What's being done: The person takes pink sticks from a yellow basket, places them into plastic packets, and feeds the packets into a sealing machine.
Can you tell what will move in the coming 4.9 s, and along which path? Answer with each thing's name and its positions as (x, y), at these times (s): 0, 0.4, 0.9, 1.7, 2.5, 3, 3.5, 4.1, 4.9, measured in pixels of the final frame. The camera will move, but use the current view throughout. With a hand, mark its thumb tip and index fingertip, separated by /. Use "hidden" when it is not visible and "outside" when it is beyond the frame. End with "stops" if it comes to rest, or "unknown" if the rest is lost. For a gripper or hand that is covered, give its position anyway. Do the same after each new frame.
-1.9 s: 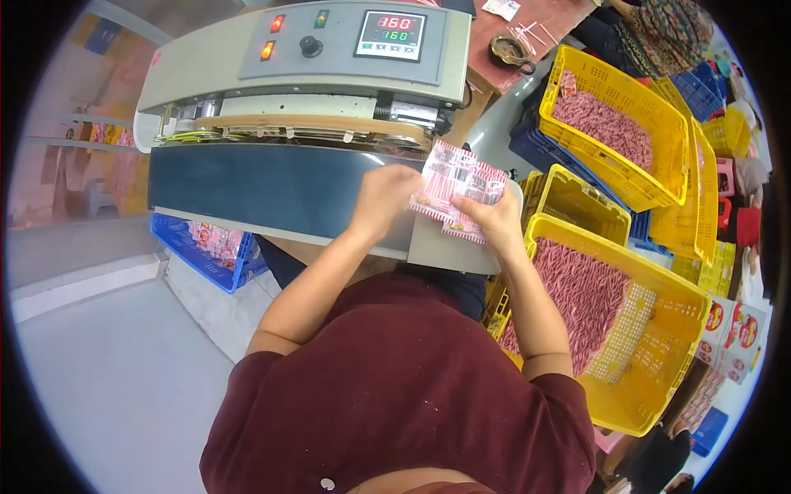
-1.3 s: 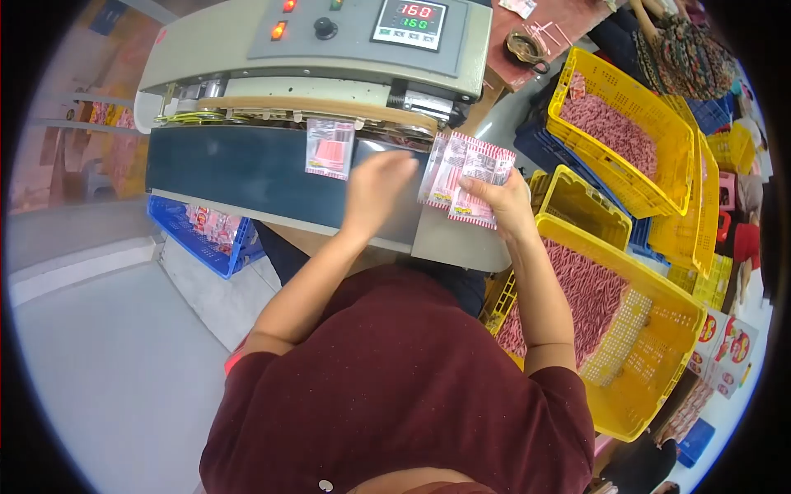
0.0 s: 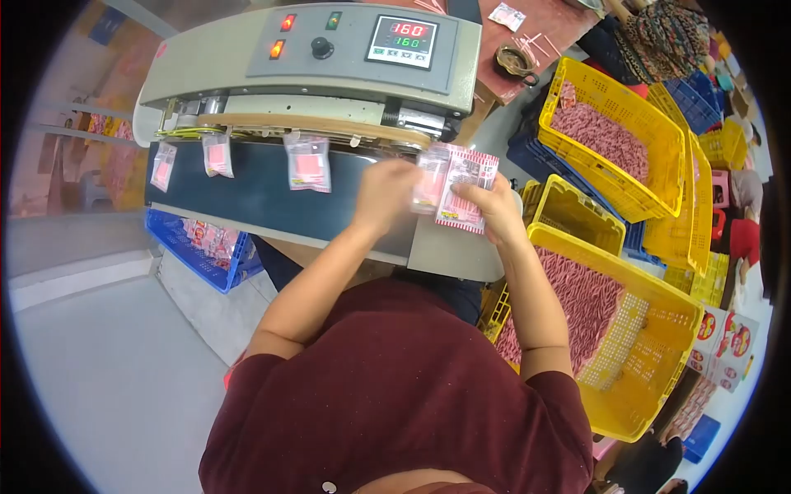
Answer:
stack of pink striped packets: hidden hidden hidden hidden hidden (599, 350) (614, 282) (478, 221) (461, 188)
pink striped packet: (431, 179) (347, 166) (347, 166) (347, 166) hidden hidden hidden hidden hidden
pink striped packet: hidden hidden (376, 171) (233, 157) hidden hidden hidden hidden hidden
pink striped packet: hidden hidden hidden hidden (310, 165) (252, 168) (252, 168) hidden hidden
left hand: (418, 171)/(419, 174) (400, 180)/(398, 181) (367, 168)/(364, 166) (430, 181)/(428, 183) (324, 173)/(324, 174) (354, 176)/(353, 173) (528, 275)/(548, 227) (457, 226)/(466, 203) (402, 165)/(403, 166)
right hand: (458, 187)/(457, 168) (447, 190)/(451, 171) (450, 184)/(456, 166) (445, 181)/(448, 167) (595, 355)/(607, 358) (595, 350)/(606, 348) (617, 300)/(622, 290) (471, 246)/(497, 189) (460, 195)/(460, 173)

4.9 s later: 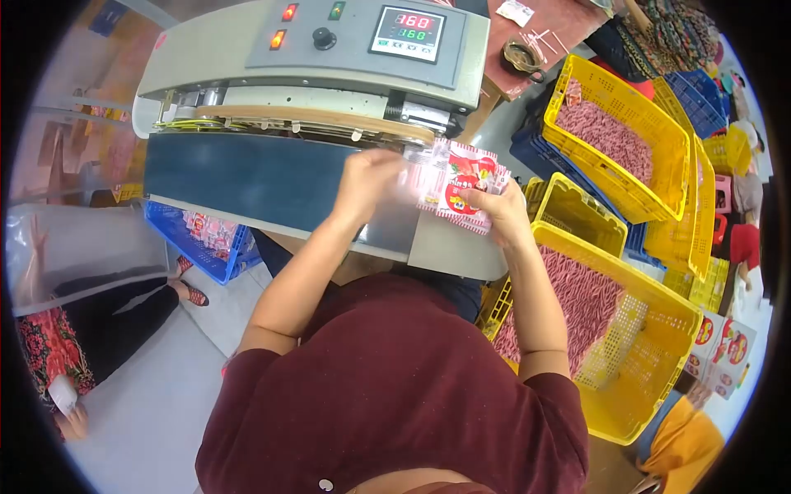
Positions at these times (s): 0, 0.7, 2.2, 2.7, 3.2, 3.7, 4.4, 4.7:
stack of pink striped packets: hidden hidden hidden hidden hidden (615, 321) (622, 306) (511, 277)
pink striped packet: (418, 175) (282, 150) hidden hidden hidden hidden hidden hidden
pink striped packet: hidden (400, 169) (172, 146) hidden hidden hidden hidden hidden
red printed packet: (467, 183) (462, 185) (228, 146) (228, 146) hidden hidden hidden hidden
pink striped packet: hidden hidden hidden (441, 173) (511, 221) (511, 221) (511, 221) hidden
left hand: (405, 161)/(406, 161) (376, 166)/(380, 166) (344, 162)/(344, 163) (389, 166)/(388, 163) (299, 161)/(298, 164) (352, 167)/(354, 170) (511, 265)/(526, 200) (510, 306)/(533, 254)
right hand: (464, 193)/(464, 170) (459, 193)/(460, 171) (458, 188)/(458, 176) (457, 206)/(454, 201) (615, 326)/(623, 333) (619, 319)/(628, 321) (636, 319)/(638, 307) (530, 271)/(527, 255)

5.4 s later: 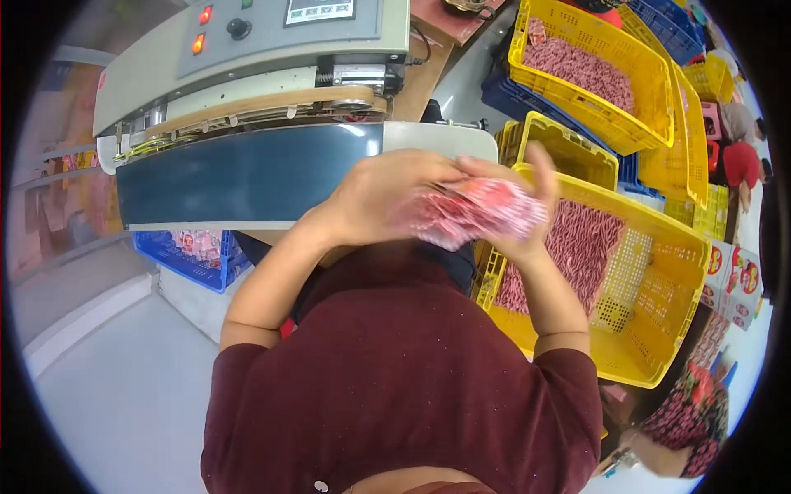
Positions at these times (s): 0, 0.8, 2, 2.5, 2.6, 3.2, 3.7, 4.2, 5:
stack of pink striped packets: (470, 211) (431, 156) (440, 144) (441, 155) (440, 156) (377, 225) (428, 195) (465, 155) (422, 133)
pink striped packet: hidden hidden (254, 141) (179, 161) (173, 163) (263, 194) (410, 158) (376, 133) (206, 152)
left hand: (428, 213)/(450, 171) (391, 168)/(388, 153) (255, 174)/(233, 171) (203, 176)/(174, 182) (189, 181)/(168, 187) (274, 200)/(257, 196) (397, 172)/(396, 162) (368, 138)/(365, 135) (381, 133)/(376, 136)
right hand: (455, 224)/(531, 140) (427, 176)/(436, 133) (435, 157)/(441, 125) (439, 168)/(446, 135) (437, 169)/(445, 136) (385, 231)/(370, 198) (437, 212)/(431, 174) (459, 166)/(458, 138) (417, 140)/(413, 119)

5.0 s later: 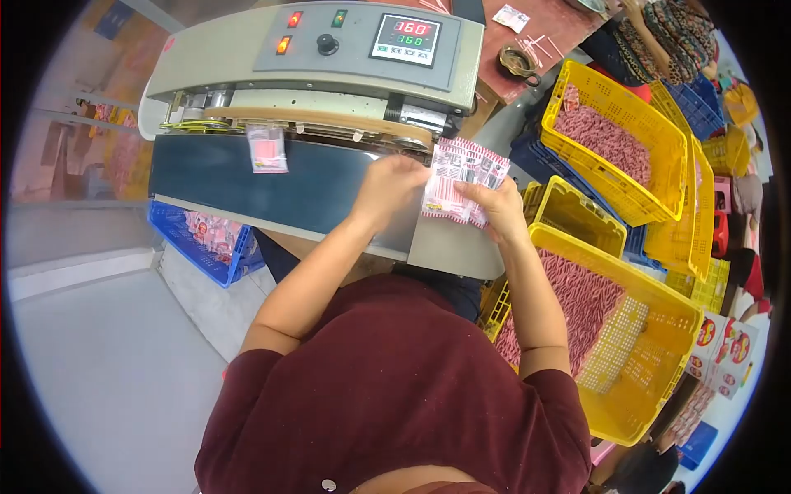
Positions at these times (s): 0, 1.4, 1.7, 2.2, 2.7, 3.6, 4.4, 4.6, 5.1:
stack of pink striped packets: (466, 182) (456, 223) (383, 250) (436, 244) (435, 245) (489, 236) (472, 196) (470, 189) (466, 187)
pink striped packet: hidden (251, 185) (413, 175) (462, 185) (462, 185) (462, 185) hidden hidden hidden
pink striped packet: hidden (222, 151) (222, 151) (170, 143) (211, 150) (381, 169) (237, 148) stops
pink striped packet: hidden hidden hidden hidden hidden hidden (393, 167) (349, 157) (349, 157)
pink striped packet: hidden hidden hidden hidden hidden hidden hidden (442, 181) (393, 169)
left hand: (430, 174)/(425, 176) (235, 203)/(228, 202) (351, 224)/(348, 198) (163, 149)/(153, 152) (190, 170)/(188, 153) (366, 173)/(358, 164) (371, 161)/(370, 159) (399, 178)/(397, 173) (370, 167)/(369, 163)
right hand: (461, 187)/(460, 168) (446, 235)/(450, 206) (387, 270)/(378, 234) (426, 267)/(430, 236) (428, 265)/(435, 236) (478, 252)/(483, 221) (466, 206)/(465, 187) (464, 199)/(460, 181) (460, 189)/(459, 173)

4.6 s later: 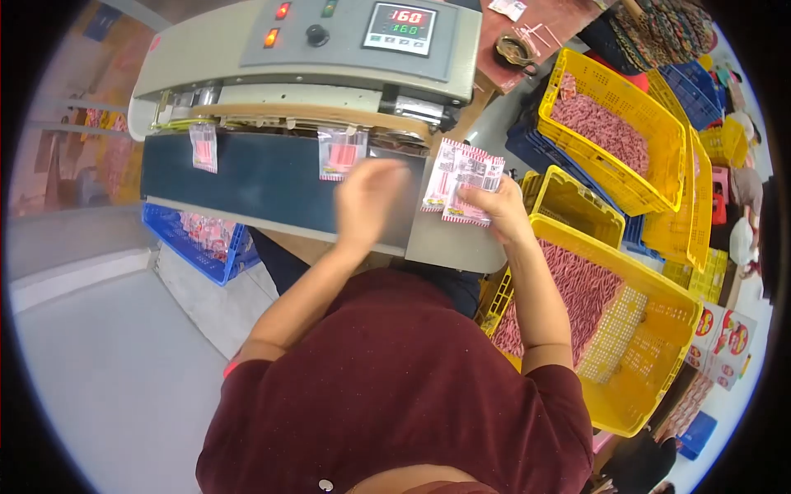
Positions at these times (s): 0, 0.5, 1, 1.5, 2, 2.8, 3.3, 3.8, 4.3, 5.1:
stack of pink striped packets: hidden hidden hidden hidden hidden hidden hidden (621, 296) (626, 301) (476, 229)
pink striped packet: (440, 175) (388, 163) (284, 149) (284, 149) (284, 149) hidden hidden hidden hidden hidden
pink striped packet: hidden hidden (446, 171) (366, 155) (268, 149) (268, 149) hidden hidden hidden hidden
pink striped packet: hidden hidden hidden hidden (385, 160) (291, 164) (291, 164) hidden hidden hidden
pink striped packet: hidden hidden hidden hidden hidden (418, 172) (498, 186) (498, 186) (498, 186) hidden
left hand: (395, 172)/(393, 167) (364, 161)/(363, 157) (434, 171)/(434, 174) (368, 161)/(366, 158) (358, 155)/(358, 152) (328, 158)/(332, 157) (367, 166)/(365, 164) (389, 167)/(385, 166) (385, 176)/(384, 173) (472, 230)/(474, 195)
right hand: (463, 193)/(458, 174) (458, 183)/(457, 165) (457, 186)/(459, 168) (455, 179)/(454, 164) (460, 177)/(457, 167) (562, 262)/(558, 255) (613, 307)/(626, 311) (623, 296)/(633, 292) (635, 310)/(638, 306) (510, 184)/(483, 190)

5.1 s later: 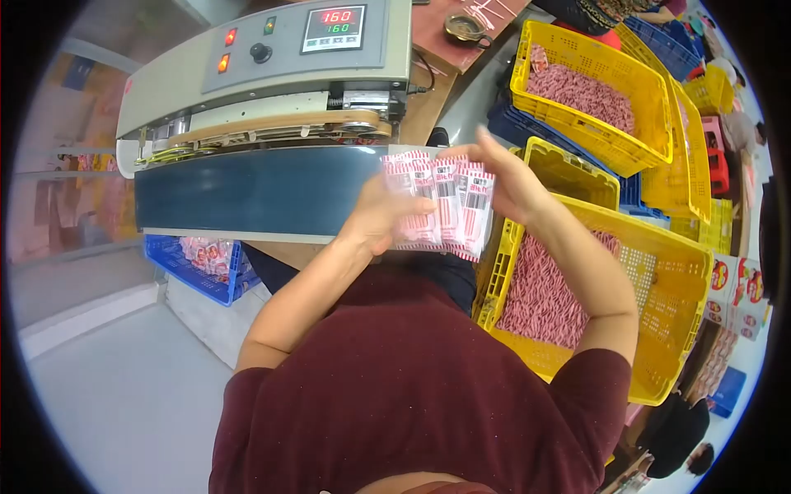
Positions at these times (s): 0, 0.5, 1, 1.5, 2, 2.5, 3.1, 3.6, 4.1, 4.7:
stack of pink striped packets: (439, 204) (459, 193) (445, 185) (430, 167) (435, 163) (429, 163) (425, 163) (432, 163) (440, 161) (433, 166)
pink striped packet: hidden hidden hidden hidden (375, 157) (268, 159) (268, 159) (268, 159) hidden hidden
pink striped packet: hidden hidden hidden hidden hidden (392, 160) (286, 159) (286, 159) (286, 159) hidden
pink striped packet: hidden hidden hidden hidden hidden hidden hidden (324, 158) (230, 162) (230, 162)
pink striped packet: hidden hidden hidden hidden hidden hidden hidden (390, 155) (356, 156) (239, 160)
left hand: (435, 205)/(433, 171) (432, 213)/(433, 160) (407, 197)/(413, 171) (390, 181)/(385, 172) (355, 155)/(355, 155) (382, 157)/(381, 159) (364, 158)/(365, 158) (303, 159)/(305, 159) (331, 152)/(335, 151) (400, 177)/(399, 170)
right hand: (462, 151)/(439, 164) (455, 218)/(485, 143) (450, 206)/(447, 161) (433, 187)/(436, 159) (434, 168)/(433, 148) (425, 167)/(423, 147) (423, 170)/(419, 150) (429, 168)/(423, 149) (432, 164)/(428, 148) (436, 183)/(431, 157)

